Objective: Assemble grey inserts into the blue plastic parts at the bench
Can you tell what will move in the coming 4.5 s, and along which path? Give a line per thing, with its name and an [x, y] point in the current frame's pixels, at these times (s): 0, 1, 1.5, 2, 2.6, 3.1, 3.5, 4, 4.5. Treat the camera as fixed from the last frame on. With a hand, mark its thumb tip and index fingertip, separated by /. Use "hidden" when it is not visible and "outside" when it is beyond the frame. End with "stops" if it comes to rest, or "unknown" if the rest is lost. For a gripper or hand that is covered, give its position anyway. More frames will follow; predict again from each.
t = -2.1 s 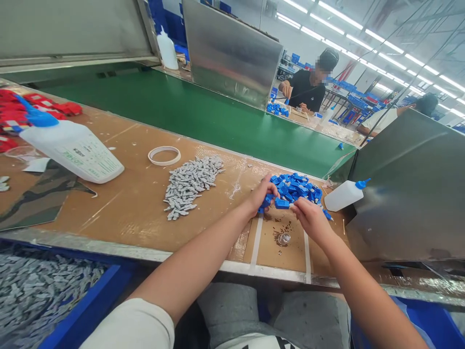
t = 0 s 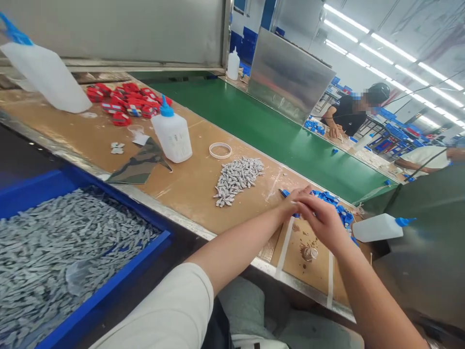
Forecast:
small grey insert: hidden [328, 227] [319, 217] [317, 210] hidden hidden hidden hidden hidden
blue plastic part: hidden hidden hidden hidden [296, 197] [299, 195] [300, 193] [316, 206] [317, 214]
small grey insert: hidden hidden hidden hidden hidden hidden [252, 193] [334, 242] [315, 247]
left hand: [310, 184]/[308, 195] [317, 199]/[310, 220] [316, 200]/[309, 220] [310, 199]/[306, 215] [299, 181]/[293, 177] [303, 180]/[308, 186] [308, 181]/[301, 182] [325, 215]/[325, 200] [325, 221]/[321, 219]
right hand: [295, 206]/[289, 205] [333, 231]/[328, 228] [321, 218]/[317, 218] [318, 213]/[319, 219] [308, 194]/[315, 202] [229, 208]/[231, 206] [254, 197]/[256, 197] [338, 246]/[331, 240] [321, 249]/[314, 251]

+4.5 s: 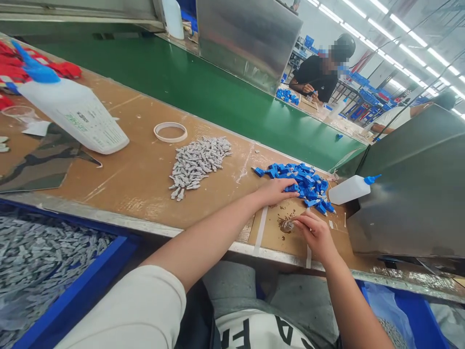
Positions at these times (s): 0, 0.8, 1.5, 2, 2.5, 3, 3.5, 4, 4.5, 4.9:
blue plastic part: [291, 188] [289, 196] [283, 189] [288, 192] [285, 188] [275, 197] [280, 194] [278, 195] [272, 198] [273, 199]
small grey insert: [291, 220] [300, 196] [291, 190] [290, 195] [292, 191] [283, 198] [288, 196] [285, 197] [279, 200] [280, 200]
blue plastic part: hidden hidden hidden [282, 185] [268, 173] [285, 179] [284, 179] [282, 177] [283, 180] [282, 181]
left hand: [299, 194]/[296, 192] [292, 203]/[288, 202] [292, 196]/[282, 196] [295, 188]/[285, 190] [267, 155]/[271, 161] [286, 167]/[288, 175] [288, 164]/[289, 174] [284, 163]/[284, 173] [288, 166]/[288, 177] [287, 167]/[285, 179]
right hand: [295, 222]/[290, 224] [305, 196]/[299, 197] [295, 187]/[294, 195] [292, 194]/[293, 204] [293, 192]/[293, 201] [284, 198]/[286, 206] [289, 193]/[290, 204] [286, 195]/[286, 207] [281, 201]/[282, 209] [281, 201]/[282, 208]

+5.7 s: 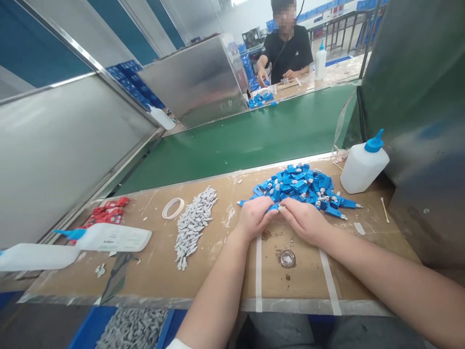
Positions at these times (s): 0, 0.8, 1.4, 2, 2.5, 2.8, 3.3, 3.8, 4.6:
blue plastic part: [274, 207] [276, 231] outside outside outside outside outside [275, 331] [271, 249]
small grey insert: hidden hidden hidden hidden outside outside [348, 312] outside [376, 262]
left hand: [279, 210]/[272, 216] [276, 222]/[265, 235] outside outside outside outside outside outside/[289, 323] [273, 256]/[280, 243]
right hand: [281, 209]/[283, 216] [279, 236]/[296, 241] outside outside outside outside [351, 337]/[345, 305] outside [376, 276]/[373, 262]

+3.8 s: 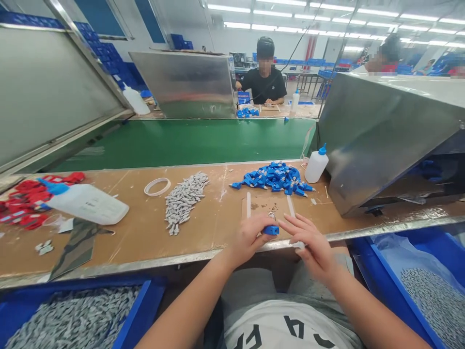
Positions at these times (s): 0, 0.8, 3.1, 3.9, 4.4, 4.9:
blue plastic part: [270, 230] [265, 200] [261, 184] [264, 190] [267, 192] [268, 194]
small grey insert: [299, 245] [320, 214] hidden [313, 191] stops
small grey insert: hidden hidden hidden [268, 213] [277, 198] [275, 191]
left hand: [273, 234]/[277, 228] [267, 202]/[270, 198] [265, 186]/[267, 183] [268, 192]/[270, 188] [269, 194]/[271, 190] [269, 197]/[270, 194]
right hand: [297, 249]/[288, 246] [319, 219]/[318, 216] [274, 196]/[274, 197] [271, 214]/[270, 216] [277, 196]/[280, 199] [276, 187]/[279, 192]

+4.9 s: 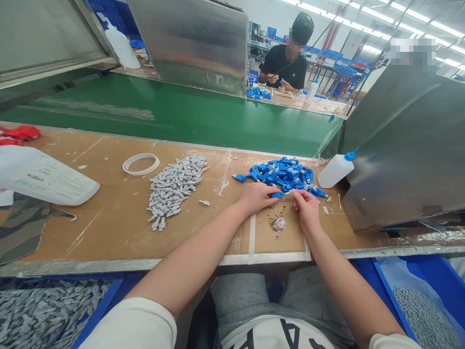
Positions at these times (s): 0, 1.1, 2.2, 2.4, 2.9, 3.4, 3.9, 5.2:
blue plastic part: [278, 195] [260, 197] [255, 203] [270, 196] hidden hidden hidden hidden
blue plastic part: hidden hidden [251, 180] [247, 169] [260, 182] [272, 194] [272, 187] [273, 198]
small grey insert: [288, 193] [270, 196] [264, 202] [279, 196] hidden hidden hidden hidden
small grey insert: [205, 203] [205, 203] [205, 203] [205, 203] [205, 203] [240, 212] [280, 223] [279, 198]
right hand: [292, 190]/[292, 195] [271, 194]/[275, 201] [264, 202]/[266, 207] [278, 196]/[283, 201] [237, 185]/[236, 185] unknown

